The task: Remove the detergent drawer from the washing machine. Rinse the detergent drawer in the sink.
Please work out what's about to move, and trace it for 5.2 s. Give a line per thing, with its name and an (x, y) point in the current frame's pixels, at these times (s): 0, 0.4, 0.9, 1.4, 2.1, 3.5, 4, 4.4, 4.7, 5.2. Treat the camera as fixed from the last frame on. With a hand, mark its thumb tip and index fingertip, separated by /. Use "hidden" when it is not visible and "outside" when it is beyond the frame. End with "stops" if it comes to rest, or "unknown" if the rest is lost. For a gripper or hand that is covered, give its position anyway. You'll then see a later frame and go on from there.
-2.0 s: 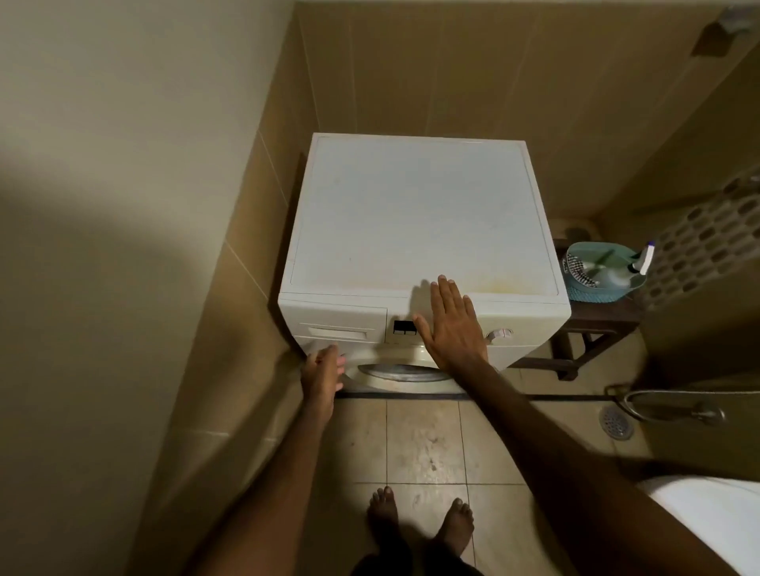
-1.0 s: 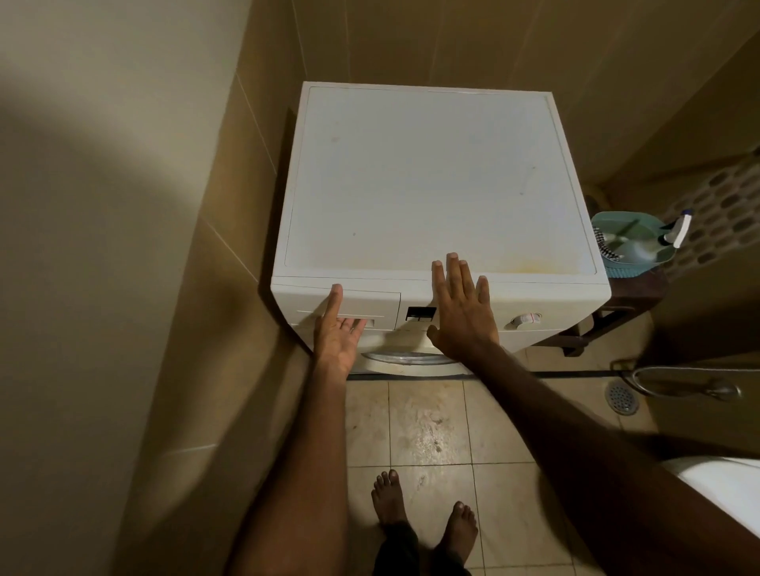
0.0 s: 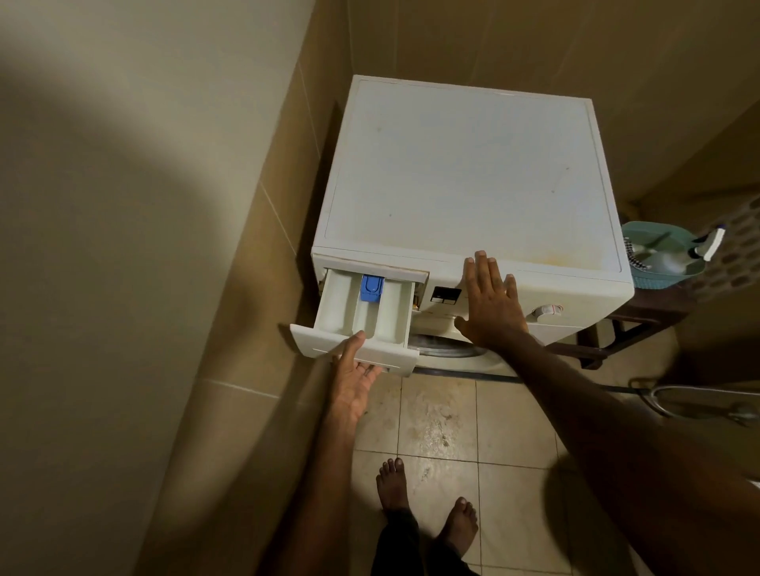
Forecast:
white detergent drawer with blue insert: (365, 315) (364, 314) (361, 310) (362, 312) (453, 395) outside hidden hidden hidden hidden
left hand: (365, 339)/(354, 338) (359, 344)/(353, 348) (359, 332)/(362, 345) (363, 341)/(360, 348) (436, 447)/(434, 444) outside unknown
right hand: (455, 320)/(474, 261) (444, 304)/(452, 285) (365, 307)/(373, 276) (360, 311)/(372, 279) (490, 431)/(489, 394) outside unknown

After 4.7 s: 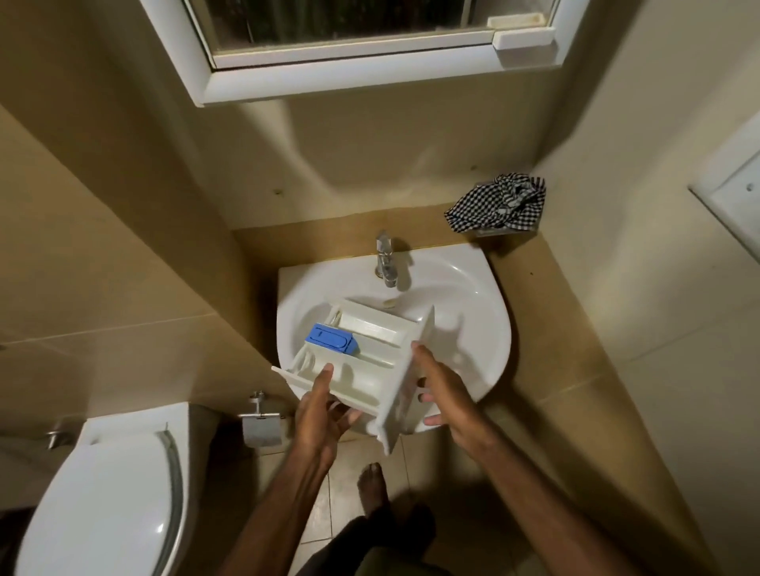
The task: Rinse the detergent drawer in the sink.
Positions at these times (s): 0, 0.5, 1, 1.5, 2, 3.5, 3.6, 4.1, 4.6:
white detergent drawer with blue insert: (362, 359) (385, 336) (376, 330) (378, 325) (383, 327) (378, 331) (379, 328) stops
left hand: (336, 372)/(339, 370) (363, 348)/(367, 358) (377, 258)/(399, 242) (397, 244)/(397, 236) (377, 291)/(377, 293) (383, 322)/(398, 306) (385, 319)/(401, 303) (389, 310)/(397, 301) (383, 314)/(387, 310)
right hand: (415, 346)/(414, 363) (417, 327)/(417, 341) (406, 311)/(407, 325) (407, 305)/(410, 324) (410, 315)/(413, 324) (411, 330)/(412, 318) (414, 324)/(414, 320) stops

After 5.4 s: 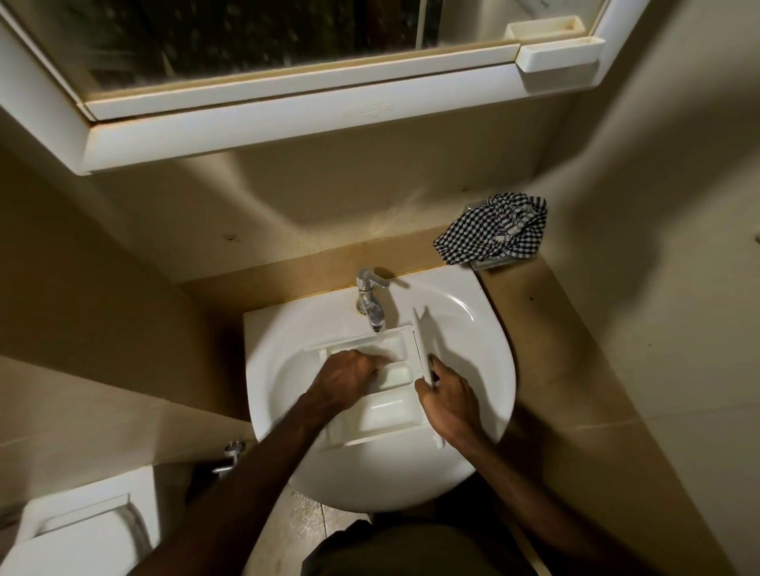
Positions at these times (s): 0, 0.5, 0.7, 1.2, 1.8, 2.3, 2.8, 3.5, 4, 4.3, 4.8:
white detergent drawer with blue insert: (378, 385) (377, 380) (377, 381) (377, 387) (373, 388) (374, 382) (375, 384) (385, 380) (388, 385) stops
left hand: (372, 370)/(388, 361) (379, 360)/(396, 348) (373, 360)/(383, 353) (374, 359)/(361, 367) (380, 331)/(365, 335) (383, 336)/(365, 334) (380, 330)/(368, 338) (378, 338)/(368, 330) (377, 344)/(369, 333) (386, 338)/(365, 336) (387, 335)/(369, 337)
right hand: (416, 382)/(422, 363) (421, 375)/(417, 366) (424, 375)/(419, 372) (423, 377)/(428, 389) (412, 363)/(422, 376) (416, 362)/(427, 373) (418, 367)/(427, 378) (428, 363)/(435, 375) (427, 363)/(425, 370) (434, 362)/(431, 371) (433, 359)/(433, 367)

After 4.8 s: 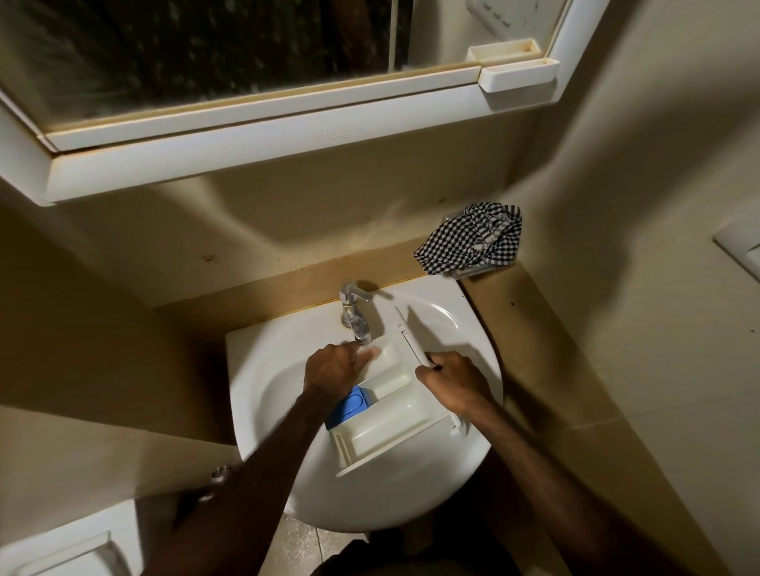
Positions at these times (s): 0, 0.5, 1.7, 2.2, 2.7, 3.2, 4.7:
white detergent drawer with blue insert: (384, 399) (397, 386) (415, 377) (405, 375) (401, 374) (395, 372) (389, 395)
left hand: (374, 348)/(356, 351) (362, 350)/(353, 344) (354, 358)/(354, 355) (355, 359)/(353, 355) (344, 362)/(347, 357) (360, 363)/(353, 346) (357, 348)/(351, 352)
right hand: (422, 371)/(422, 379) (440, 367)/(442, 378) (457, 357)/(462, 374) (452, 369)/(451, 381) (445, 374)/(444, 365) (434, 377)/(432, 372) (435, 377)/(442, 398)

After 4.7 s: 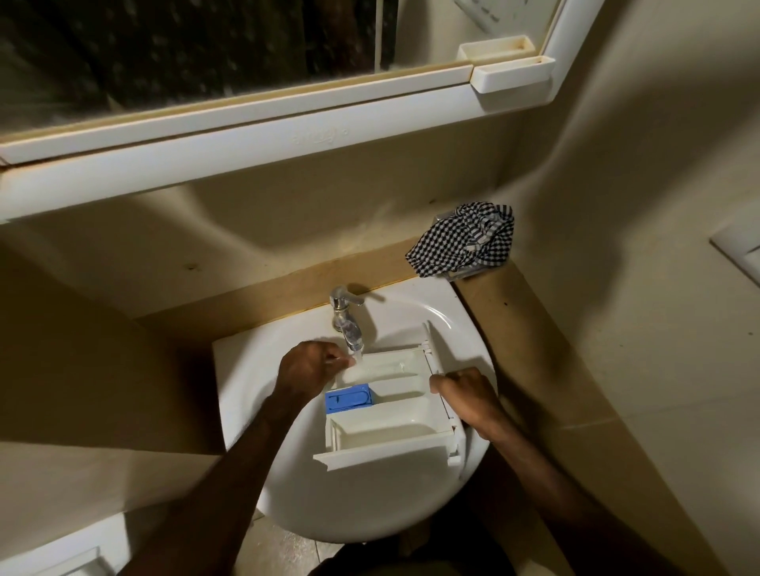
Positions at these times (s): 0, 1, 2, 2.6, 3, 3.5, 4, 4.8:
white detergent drawer with blue insert: (385, 403) (351, 403) (382, 370) (381, 375) (400, 383) (388, 392) (359, 411) (361, 412)
left hand: (351, 355)/(345, 358) (377, 371)/(370, 337) (325, 391)/(323, 375) (367, 402)/(356, 376) (340, 392)/(296, 385) (341, 388)/(346, 381) (315, 374)/(325, 376) (320, 380)/(330, 382)
right hand: (431, 383)/(439, 405) (391, 380)/(397, 400) (427, 373)/(427, 389) (423, 380)/(419, 388) (441, 398)/(443, 397) (421, 411)/(444, 406) (383, 408)/(377, 381) (369, 448)/(360, 394)

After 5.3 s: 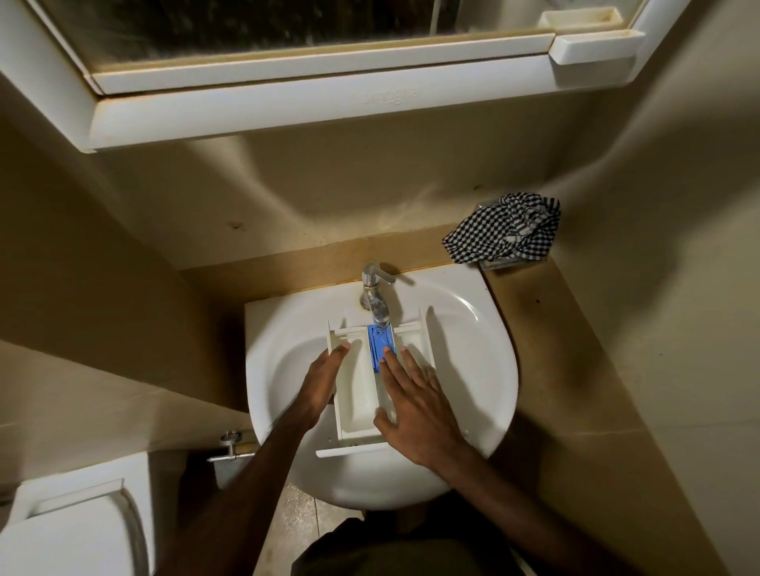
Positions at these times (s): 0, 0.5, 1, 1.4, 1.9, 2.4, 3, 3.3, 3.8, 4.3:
right hand: (378, 411)/(383, 362) (379, 393)/(384, 355) (380, 405)/(381, 370) (372, 385)/(376, 338) (369, 427)/(384, 417) (359, 407)/(375, 380) (356, 401)/(376, 371) (362, 424)/(375, 410) (397, 410)/(392, 391) (369, 426)/(384, 430)

